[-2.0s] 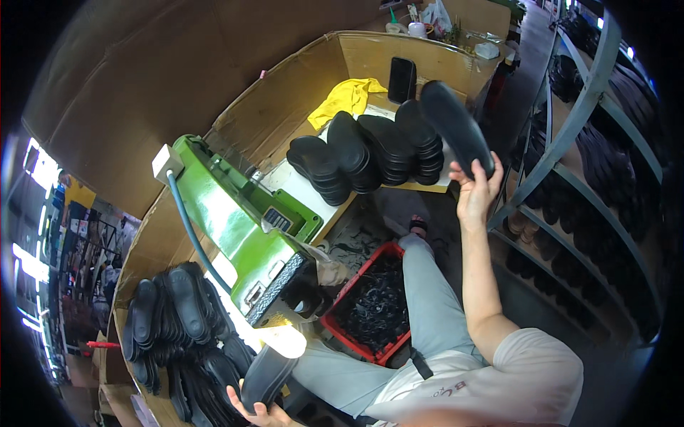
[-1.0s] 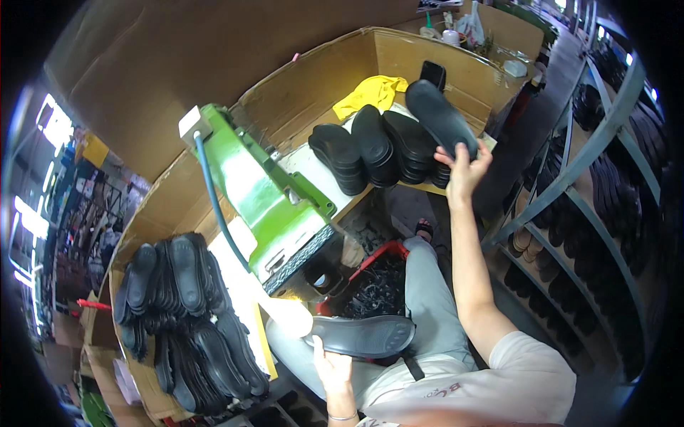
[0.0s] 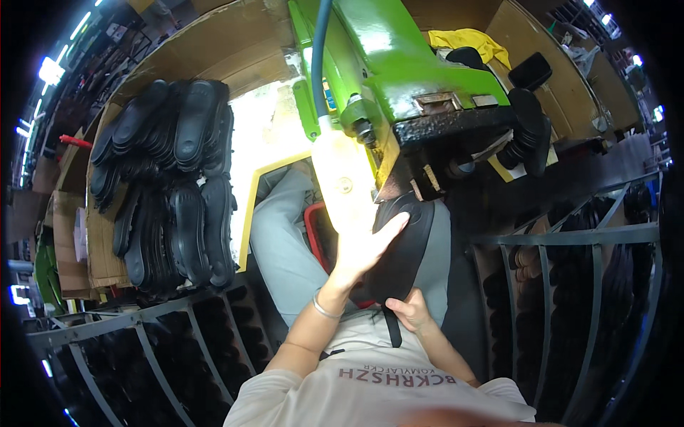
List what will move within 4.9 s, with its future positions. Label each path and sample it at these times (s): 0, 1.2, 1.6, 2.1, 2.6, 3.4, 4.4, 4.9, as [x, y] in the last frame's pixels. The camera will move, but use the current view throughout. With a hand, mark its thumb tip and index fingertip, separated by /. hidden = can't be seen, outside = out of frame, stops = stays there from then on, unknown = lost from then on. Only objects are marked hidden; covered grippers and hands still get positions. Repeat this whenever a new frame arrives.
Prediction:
black rubber shoe sole: [400, 251] [354, 256] [388, 260] [428, 252] [397, 231] [409, 233] [350, 263] [448, 217]
left hand: [398, 221]/[392, 221] [315, 266]/[310, 254] [387, 235]/[384, 229] [395, 233]/[390, 225] [348, 240]/[339, 225] [363, 233]/[361, 225] [314, 271]/[298, 268] [328, 267]/[322, 255]
right hand: [391, 306]/[388, 283] [430, 211]/[431, 188] [404, 225]/[411, 204] [459, 295]/[459, 271] [458, 195]/[457, 177] [479, 190]/[477, 171] [397, 215]/[401, 194] [497, 193]/[506, 179]

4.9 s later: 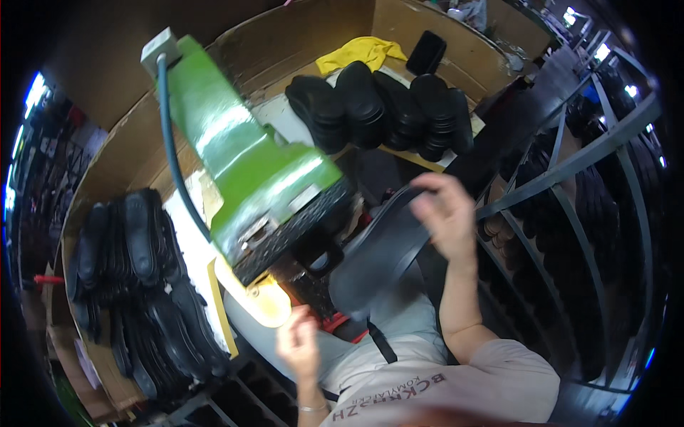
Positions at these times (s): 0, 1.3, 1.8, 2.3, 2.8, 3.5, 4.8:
black rubber shoe sole: [199, 327] [324, 293] [374, 292] [387, 282] [348, 280] [356, 298] [361, 308]
left hand: [304, 327]/[294, 319] [305, 317]/[268, 284] [365, 278]/[360, 269] [347, 279]/[337, 271] [294, 301]/[287, 289] [342, 271]/[339, 265] [367, 330]/[354, 332]
right hand: [421, 204]/[426, 185] [387, 294]/[368, 281] [385, 326]/[383, 310] [430, 280]/[428, 258] [403, 210]/[391, 190] [354, 281]/[354, 255] [332, 278]/[327, 248]

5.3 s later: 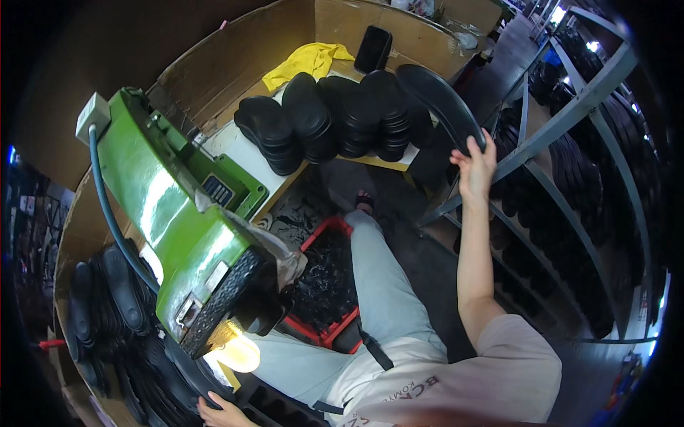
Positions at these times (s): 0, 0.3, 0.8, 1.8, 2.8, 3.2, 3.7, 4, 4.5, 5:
black rubber shoe sole: [442, 106] [426, 112] [424, 113] [416, 109] stops
black rubber shoe sole: [195, 371] [194, 368] [197, 369] [306, 350] [336, 298] [289, 341] [319, 325] [348, 305] [298, 319] [316, 301]
left hand: [208, 391]/[199, 398] [220, 384]/[202, 395] [212, 398]/[202, 404] [282, 346]/[270, 339] [307, 309]/[295, 297] [279, 360]/[273, 352] [306, 303]/[296, 294] [314, 308]/[300, 298] [278, 328]/[267, 317] [304, 308]/[291, 302]
right hand: [472, 139]/[480, 131] [434, 131]/[448, 127] [436, 129]/[445, 125] [347, 303]/[321, 277] [399, 241]/[390, 219] [335, 270]/[326, 253] [341, 333]/[331, 309] [415, 297]/[410, 272] [360, 234]/[347, 209] [396, 192]/[385, 169]

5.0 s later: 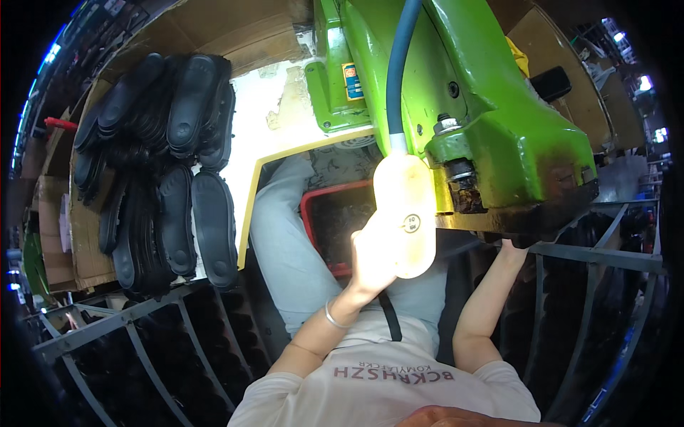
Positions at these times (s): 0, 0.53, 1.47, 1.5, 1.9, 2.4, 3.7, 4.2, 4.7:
black rubber shoe sole: [444, 241] [373, 251] [596, 153] [602, 148] [581, 137] [561, 132] stops
black rubber shoe sole: [215, 227] [215, 227] [216, 222] [215, 221] [232, 224] [414, 278] [430, 241] [362, 270] [421, 262]
left hand: [401, 239]/[394, 224] [305, 239]/[296, 231] [235, 257]/[217, 250] [231, 257]/[210, 251] [251, 270]/[227, 252] [412, 278]/[401, 226] [393, 240]/[391, 230] [317, 279]/[313, 269] [414, 227]/[408, 227]
right hand: [521, 204]/[525, 181] [447, 226]/[444, 198] [579, 201]/[586, 194] [581, 190]/[590, 185] [550, 155]/[564, 158] [428, 298]/[429, 274] [502, 203]/[509, 175] [424, 227]/[428, 199] [403, 295]/[408, 266]

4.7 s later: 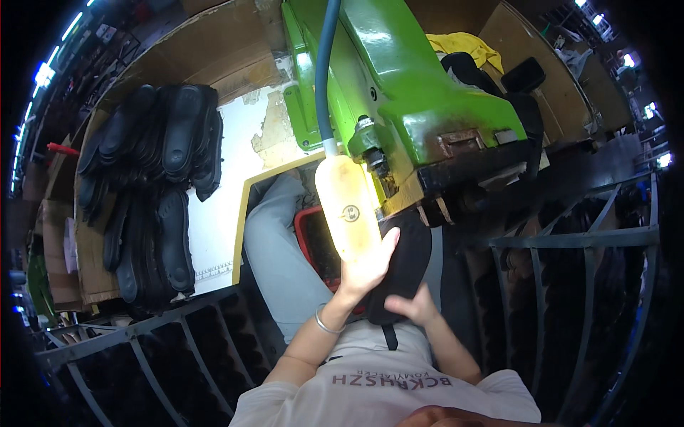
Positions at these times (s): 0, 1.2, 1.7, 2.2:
black rubber shoe sole: [402, 265] [414, 274] [413, 249] [412, 257]
left hand: [391, 231]/[386, 232] [389, 230]/[393, 229] [365, 253]/[359, 238] [366, 251]/[362, 235]
right hand: [389, 299]/[393, 271] [416, 312]/[416, 287] [480, 224]/[481, 210] [485, 226]/[485, 217]

